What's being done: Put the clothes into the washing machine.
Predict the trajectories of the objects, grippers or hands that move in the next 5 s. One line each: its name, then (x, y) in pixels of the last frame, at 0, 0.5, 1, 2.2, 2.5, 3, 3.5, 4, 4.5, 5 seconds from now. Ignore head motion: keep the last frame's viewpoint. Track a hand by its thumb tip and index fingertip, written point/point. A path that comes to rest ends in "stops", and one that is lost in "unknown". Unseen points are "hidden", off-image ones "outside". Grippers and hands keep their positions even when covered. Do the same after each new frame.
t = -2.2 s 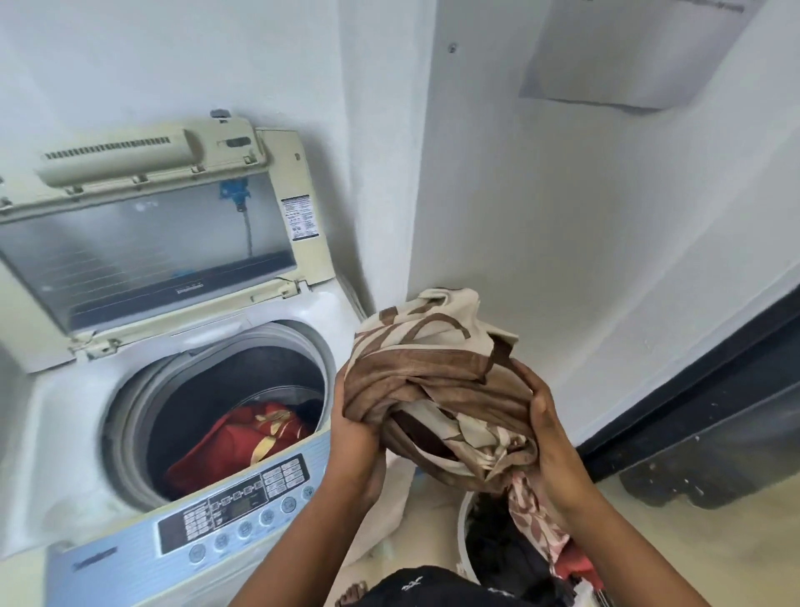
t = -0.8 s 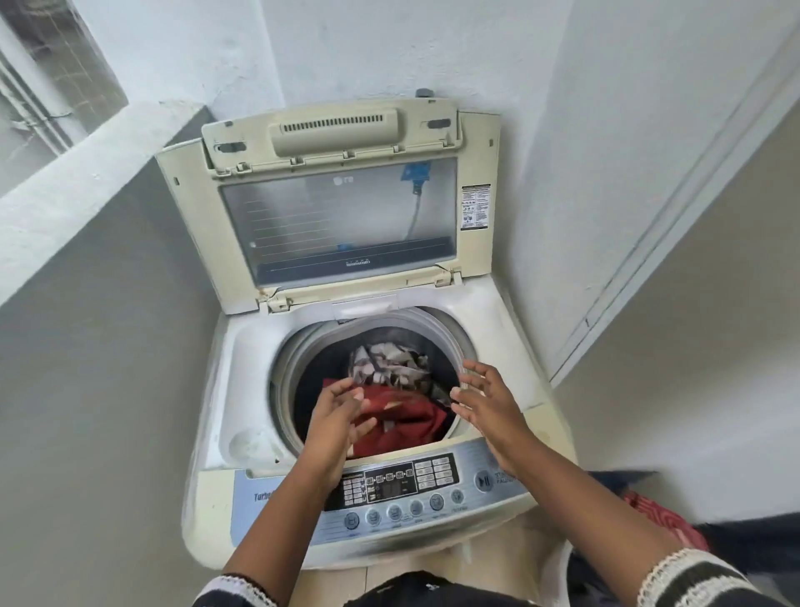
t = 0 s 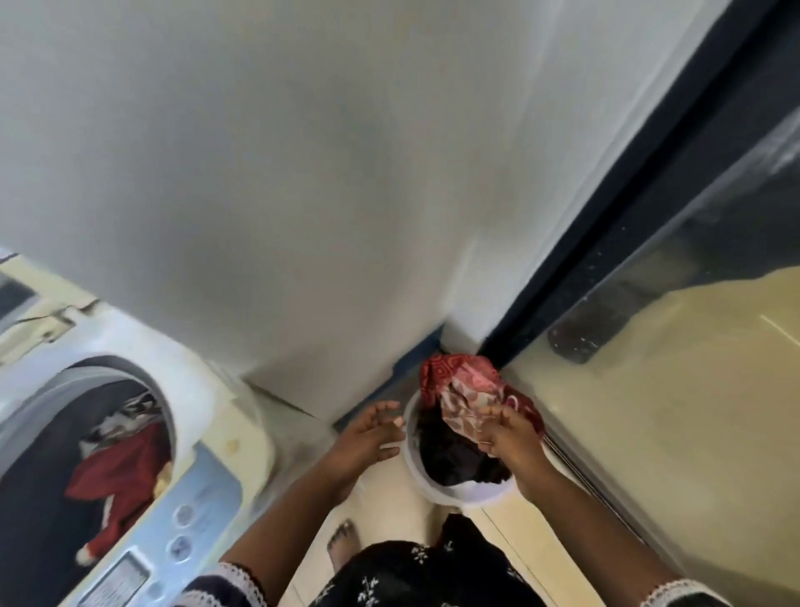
red patterned curtain: (470, 390) (477, 389) (479, 389) (325, 452) (399, 520) (251, 466) (385, 524) (221, 497) (300, 487) (212, 478)
left hand: (402, 426)/(402, 409) (469, 400)/(468, 390) (440, 446)/(432, 426) (275, 431)/(304, 414) (323, 544)/(262, 429) (202, 470)/(278, 439) (270, 552)/(235, 451) (145, 519)/(179, 483) (230, 526)/(168, 438) (189, 490)/(197, 460)
right hand: (483, 432)/(475, 420) (517, 420)/(515, 414) (466, 446)/(471, 451) (342, 483)/(334, 433) (383, 446)/(367, 423) (212, 604)/(224, 453) (403, 480)/(357, 450) outside/(231, 438) (325, 512)/(309, 432) outside/(39, 551)

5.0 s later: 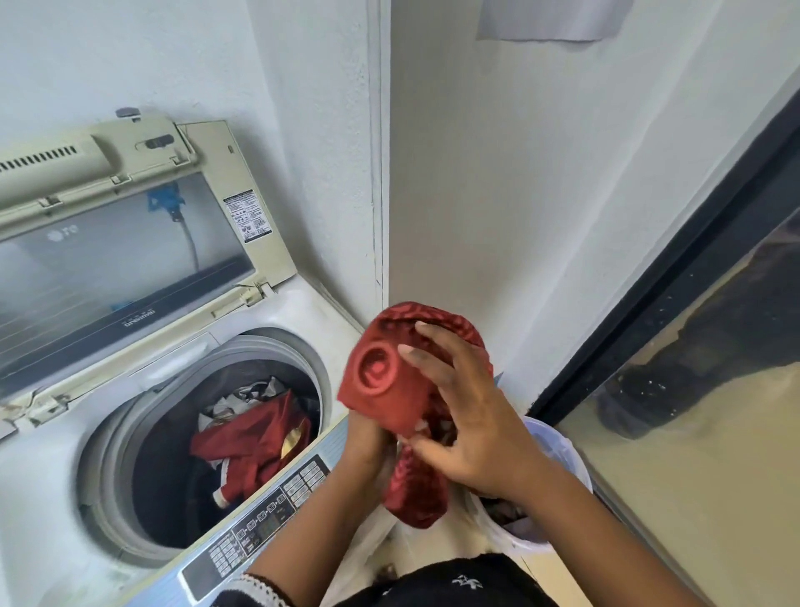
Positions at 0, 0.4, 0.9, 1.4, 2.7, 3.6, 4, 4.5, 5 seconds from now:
red patterned curtain: (410, 388) (437, 389) (441, 377) (425, 371) (462, 393) (421, 365) (416, 399) (388, 368) (356, 379)
left hand: (395, 393)/(404, 371) (395, 387)/(426, 398) (469, 400)/(432, 334) (247, 387)/(235, 415) (433, 428)/(370, 331) (398, 409)/(387, 383) (404, 405)/(388, 357) (334, 374)/(357, 360) (298, 404)/(335, 398)
right hand: (403, 432)/(406, 343) (454, 419)/(495, 341) (449, 373)/(427, 309) (424, 427)/(450, 354) (493, 360)/(501, 318) (437, 387)/(477, 337) (408, 413)/(410, 335) (455, 393)/(452, 356) (401, 365)/(361, 359)

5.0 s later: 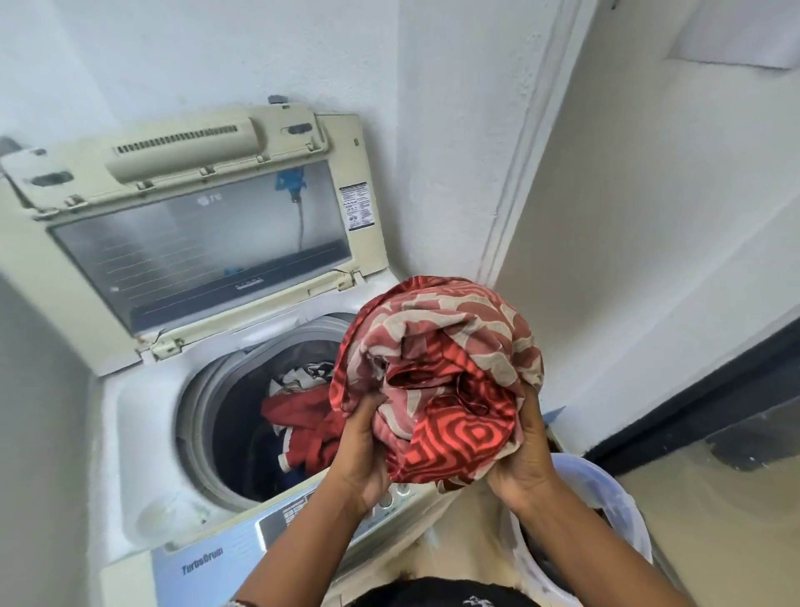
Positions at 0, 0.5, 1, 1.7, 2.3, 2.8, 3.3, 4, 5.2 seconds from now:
red patterned curtain: (435, 382) (304, 401) (269, 406) stops
dark brown curtain: (550, 557) (550, 557) (550, 557) (550, 557) (550, 557) (562, 541) (563, 542) (539, 433) (541, 416)
left hand: (392, 396)/(427, 398) (267, 406)/(253, 396) (280, 428)/(271, 427) (463, 393)/(459, 376) (600, 463)/(599, 452) (584, 496)/(575, 490) (577, 537)/(565, 520) (608, 445)/(594, 434) (557, 377)/(556, 356)
right hand: (517, 383)/(460, 365) (346, 396)/(343, 353) (312, 408)/(313, 393) (495, 378)/(485, 366) (653, 512)/(640, 497) (609, 572)/(601, 570) (593, 567)/(600, 586) (624, 405)/(648, 423) (557, 376)/(561, 306)

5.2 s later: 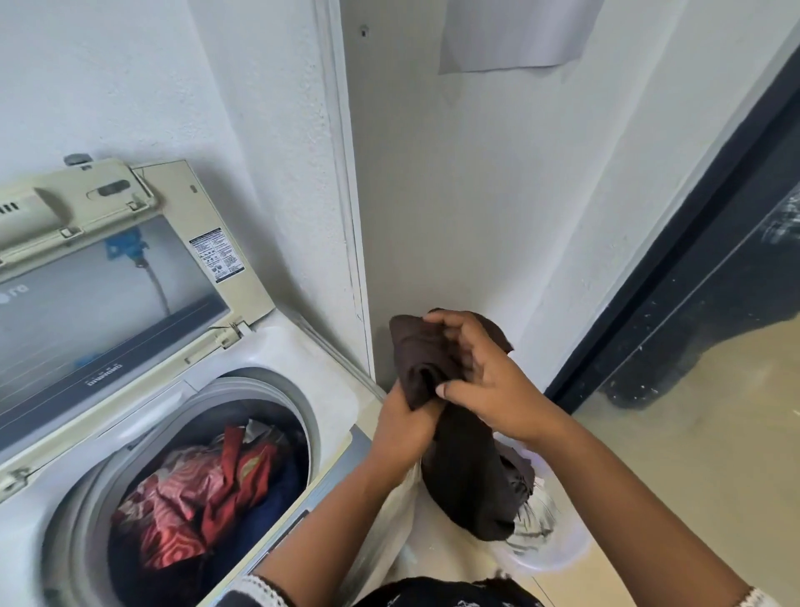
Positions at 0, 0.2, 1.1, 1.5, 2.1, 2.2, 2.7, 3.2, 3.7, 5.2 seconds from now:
dark brown curtain: (456, 419) (445, 394) (430, 394) (432, 375) (428, 371) (418, 353) (512, 407) (429, 355) (458, 403) (453, 398)
left hand: (447, 388)/(443, 365) (424, 362)/(433, 353) (398, 383)/(395, 362) (399, 369)/(418, 362) (392, 347)/(390, 323) (375, 328)/(378, 320) (447, 418)/(400, 330) (406, 365)/(406, 339) (465, 443)/(426, 329) (405, 394)/(398, 364)
right hand: (439, 392)/(424, 323) (430, 441)/(459, 335) (419, 406)/(430, 308) (437, 401)/(456, 339) (450, 377)/(477, 268) (460, 410)/(482, 288) (531, 377)/(506, 328) (469, 408)/(496, 302) (475, 401)/(457, 347) (504, 406)/(534, 317)

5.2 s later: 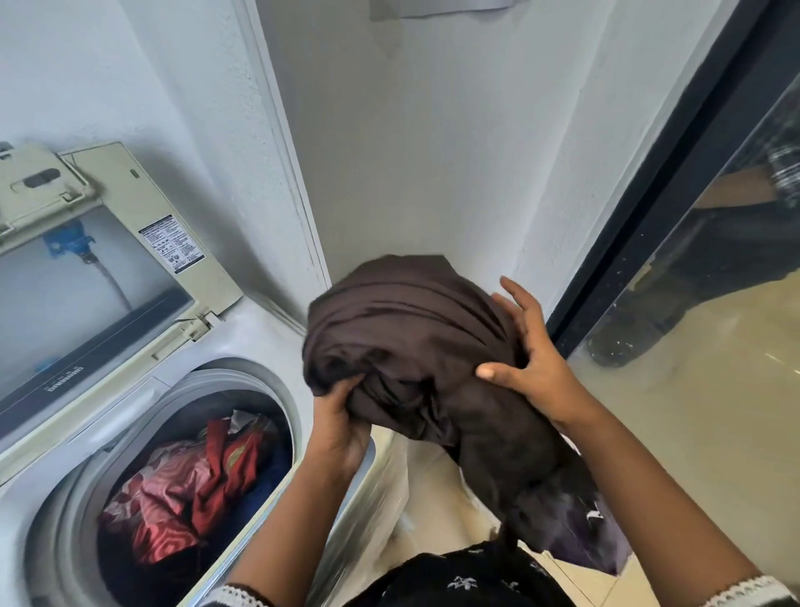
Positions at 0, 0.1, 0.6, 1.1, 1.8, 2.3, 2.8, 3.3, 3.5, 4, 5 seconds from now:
dark brown curtain: (431, 369) (426, 362) (480, 360) (405, 353) (413, 410) (432, 418) (457, 409) (413, 380) (385, 366) (242, 415) (205, 475)
left hand: (373, 369)/(367, 340) (378, 370)/(380, 349) (417, 435)/(359, 337) (359, 383)/(335, 344) unknown
right hand: (469, 372)/(498, 280) (477, 386)/(491, 297) (459, 374)/(460, 311) (432, 427)/(427, 297) (479, 458)/(448, 390) (513, 480)/(453, 418) (497, 416)/(498, 429) (492, 378)/(442, 392) (428, 419)/(419, 367) (243, 420)/(254, 390) (340, 390)/(332, 376)

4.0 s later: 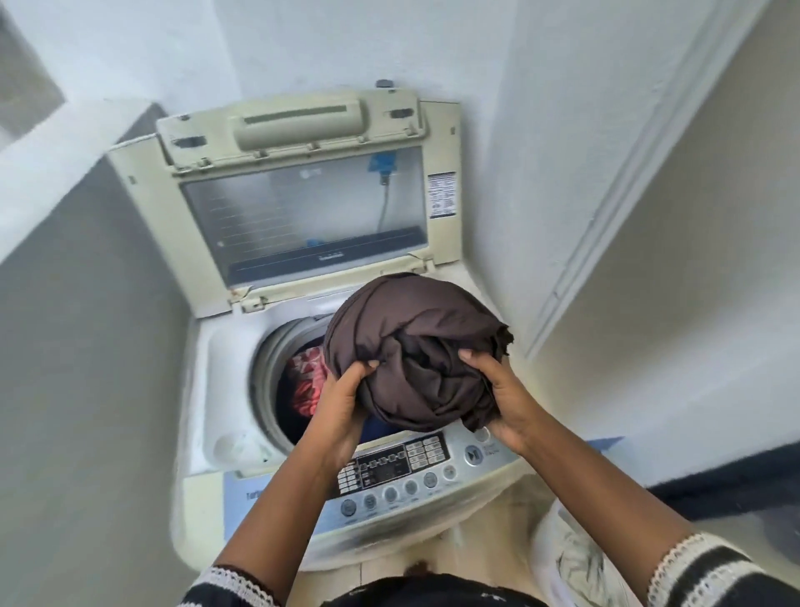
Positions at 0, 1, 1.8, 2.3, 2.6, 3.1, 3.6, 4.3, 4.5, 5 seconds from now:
dark brown curtain: (415, 350) (362, 378) stops
light grey cloth: (585, 563) (585, 563) (585, 563) (585, 563) (585, 563) (587, 570) (607, 539) (723, 521) (692, 468) (675, 477)
left hand: (380, 365)/(377, 346) (489, 385)/(486, 374) (678, 484)/(664, 478) (617, 520)/(605, 508) (586, 527)/(590, 519) (557, 522)/(565, 521) (589, 533)/(600, 527) (675, 504)/(674, 434) (656, 422)/(657, 409) (711, 444)/(729, 437)
right hand: (455, 353)/(458, 336) (527, 379)/(524, 362) (744, 530)/(737, 518) (646, 559)/(645, 556) (576, 556)/(570, 544) (546, 555)/(544, 538) (621, 561)/(607, 552) outside outside (712, 513)/(750, 438)

